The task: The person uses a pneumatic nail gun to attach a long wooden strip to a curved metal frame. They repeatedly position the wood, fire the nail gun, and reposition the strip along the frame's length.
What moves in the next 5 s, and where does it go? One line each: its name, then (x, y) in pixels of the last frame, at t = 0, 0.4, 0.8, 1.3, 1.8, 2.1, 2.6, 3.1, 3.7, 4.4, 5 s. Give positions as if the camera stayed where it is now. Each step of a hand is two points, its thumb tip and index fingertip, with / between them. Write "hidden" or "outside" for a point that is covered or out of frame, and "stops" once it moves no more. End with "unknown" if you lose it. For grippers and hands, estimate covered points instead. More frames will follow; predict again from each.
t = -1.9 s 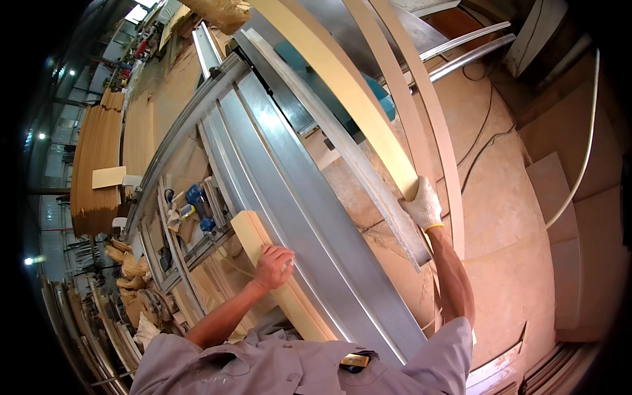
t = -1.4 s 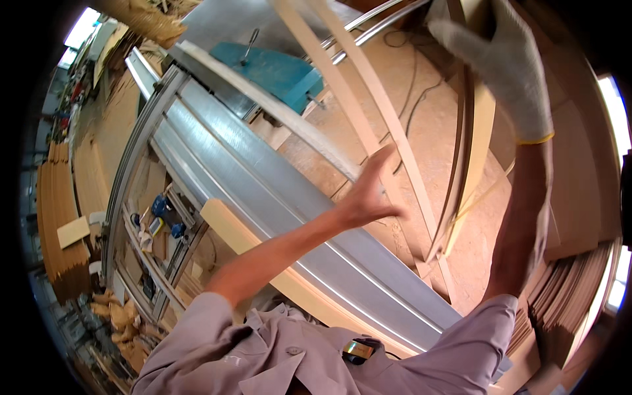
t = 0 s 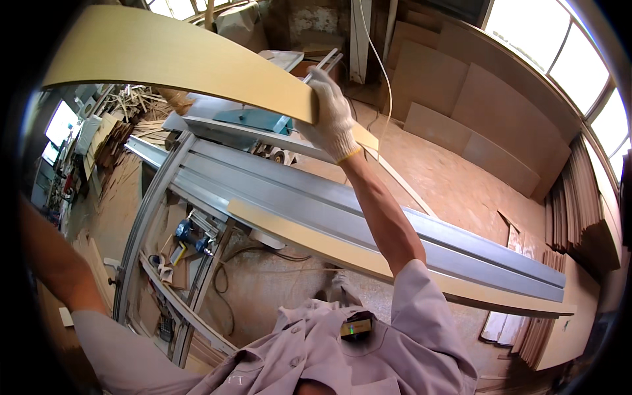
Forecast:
long pale wooden strip bundle: (252, 79) (191, 72) (508, 268) (476, 295) (467, 296) (403, 269) (409, 268) (385, 263) (329, 244) (327, 243) (323, 238)
right hand: (295, 111)/(306, 77) (308, 112)/(308, 53) (531, 277)/(550, 256) (525, 318)/(530, 303) (528, 314)/(533, 301) (526, 312)/(532, 299) (510, 309)/(516, 289) (427, 290)/(434, 264) (324, 251)/(330, 227) stops

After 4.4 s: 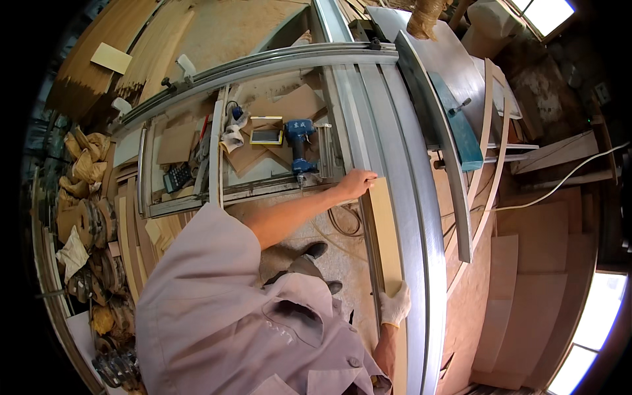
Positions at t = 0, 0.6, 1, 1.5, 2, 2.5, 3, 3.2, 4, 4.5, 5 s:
long pale wooden strip bundle: (393, 296) (394, 289) (392, 288) (399, 311) (389, 327) (389, 327) (384, 351) (387, 362) (396, 350) (369, 379) (364, 388)
blue pneumatic nail gun: (300, 144) (300, 144) (299, 144) (296, 148) (385, 346) outside outside outside outside outside outside
left hand: (372, 185)/(375, 175) (375, 188)/(377, 173) (307, 150)/(286, 147) (304, 155)/(296, 141) (357, 336)/(376, 329) outside outside outside outside outside outside
right hand: (383, 291)/(401, 282) (384, 290)/(402, 283) (381, 291)/(403, 282) (383, 295)/(403, 293) (369, 345)/(381, 337) outside outside outside outside outside outside

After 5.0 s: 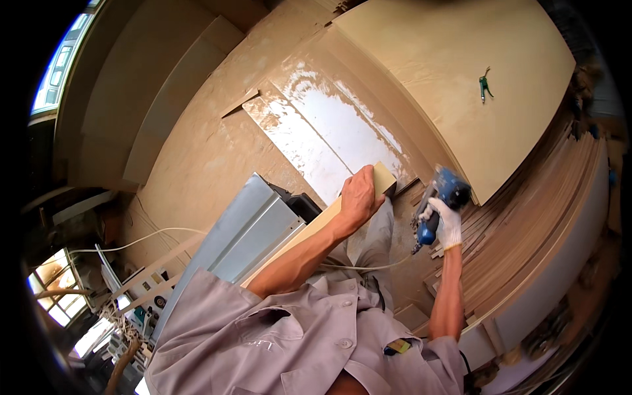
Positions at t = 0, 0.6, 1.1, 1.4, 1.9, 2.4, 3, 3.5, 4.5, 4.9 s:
long pale wooden strip bundle: (296, 244) (279, 282) (288, 287) (292, 289) (293, 285) (301, 277) (305, 280) (306, 278) (301, 273) (296, 272)
blue pneumatic nail gun: (441, 200) (405, 187) (411, 185) (412, 183) (414, 176) (432, 179) (434, 176) (436, 196) (434, 209) (424, 213)
left hand: (381, 198)/(370, 166) (378, 210)/(367, 176) (379, 198)/(371, 175) (378, 202)/(372, 175) (377, 200)/(372, 174) (388, 205)/(373, 176) (390, 205)/(373, 175) (389, 205)/(373, 176) (386, 205)/(370, 174) (367, 219)/(353, 189)
right hand: (431, 199)/(433, 206) (402, 200)/(402, 196) (406, 203)/(410, 201) (406, 198)/(410, 197) (406, 190)/(409, 189) (422, 194)/(426, 194) (424, 195)/(430, 196) (423, 222)/(432, 210) (421, 235)/(432, 215) (417, 237)/(417, 223)

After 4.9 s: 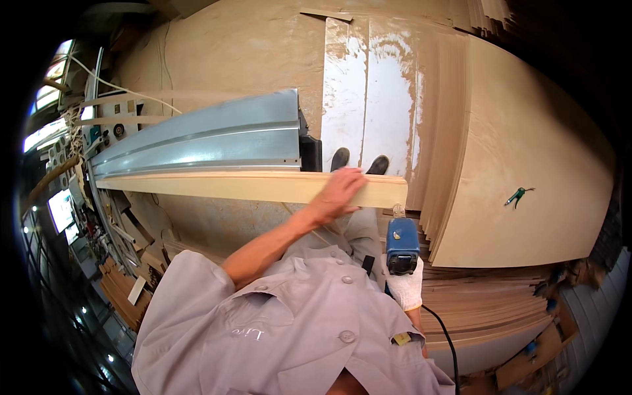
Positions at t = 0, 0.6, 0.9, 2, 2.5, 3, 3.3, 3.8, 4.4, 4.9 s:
long pale wooden strip bundle: (252, 187) (230, 183) (219, 183) (212, 181) (204, 183) (205, 183) (207, 182) (204, 181) (203, 178) (184, 180)
blue pneumatic nail gun: (402, 248) (370, 240) (306, 228) (279, 224) (327, 239) (330, 226) (329, 224) (365, 232) (282, 225) (231, 211)
left hand: (355, 208)/(368, 178) (196, 197)/(193, 173) (166, 194)/(163, 174) (167, 192)/(163, 174) (291, 202)/(290, 176) (293, 199)/(291, 174) (296, 199)/(295, 173) (254, 193)/(250, 168) (159, 189)/(157, 170) (160, 189)/(157, 173)
right hand: (381, 260)/(390, 250) (347, 252)/(358, 248) (288, 237)/(297, 232) (263, 232)/(274, 228) (311, 239)/(319, 231) (314, 233)/(320, 225) (311, 231)/(317, 225) (354, 232)/(358, 223) (270, 232)/(276, 230) (222, 222)/(227, 215)

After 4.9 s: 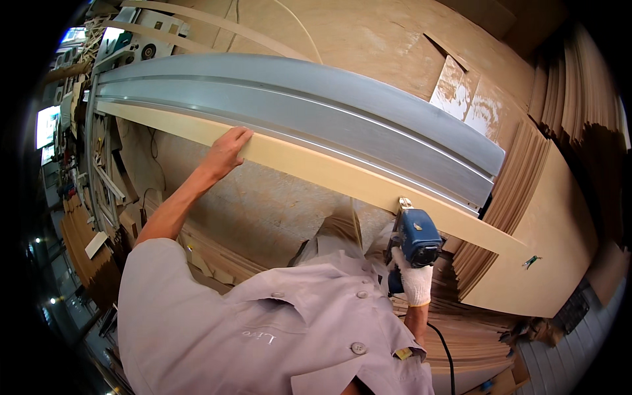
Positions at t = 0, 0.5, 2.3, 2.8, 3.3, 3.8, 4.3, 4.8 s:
long pale wooden strip bundle: (296, 161) (285, 156) (338, 162) (344, 161) (342, 159) (336, 159) (295, 150) (277, 148)
blue pneumatic nail gun: (416, 241) (369, 217) (481, 265) (511, 274) (506, 271) (485, 262) (417, 245) (382, 234)
left hand: (240, 156)/(251, 132) (242, 151)/(254, 132) (233, 148)/(245, 124) (228, 146)/(239, 120) (227, 145)/(239, 120) (232, 144)/(243, 121) (244, 146)/(252, 126) (251, 145)/(257, 133)
right hand: (393, 250)/(399, 242) (350, 228)/(356, 228) (470, 264)/(471, 261) (510, 271)/(507, 270) (499, 268)/(497, 265) (477, 262)/(475, 257) (400, 251)/(402, 246) (365, 236)/(368, 230)

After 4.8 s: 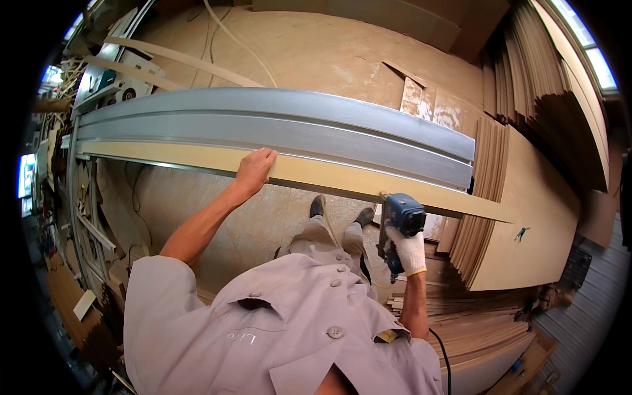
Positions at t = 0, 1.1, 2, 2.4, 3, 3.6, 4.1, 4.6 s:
long pale wooden strip bundle: (291, 170) (337, 174) (348, 176) (347, 177) (323, 175) (218, 165) (195, 160) (193, 160)
blue pneumatic nail gun: (402, 223) (470, 233) (502, 239) (511, 241) (484, 234) (291, 196) (262, 188) (238, 180)
left hand: (265, 171)/(272, 158) (246, 171)/(257, 150) (243, 173)/(254, 149) (243, 175)/(254, 152) (253, 172)/(263, 149) (171, 168)/(174, 147) (158, 166)/(162, 147) (161, 164)/(162, 147)
right hand: (388, 228)/(388, 224) (461, 237)/(461, 235) (495, 238)/(496, 238) (507, 238)/(506, 240) (477, 233)/(476, 233) (273, 210)/(282, 208) (244, 202)/(251, 198) (223, 193)/(230, 194)

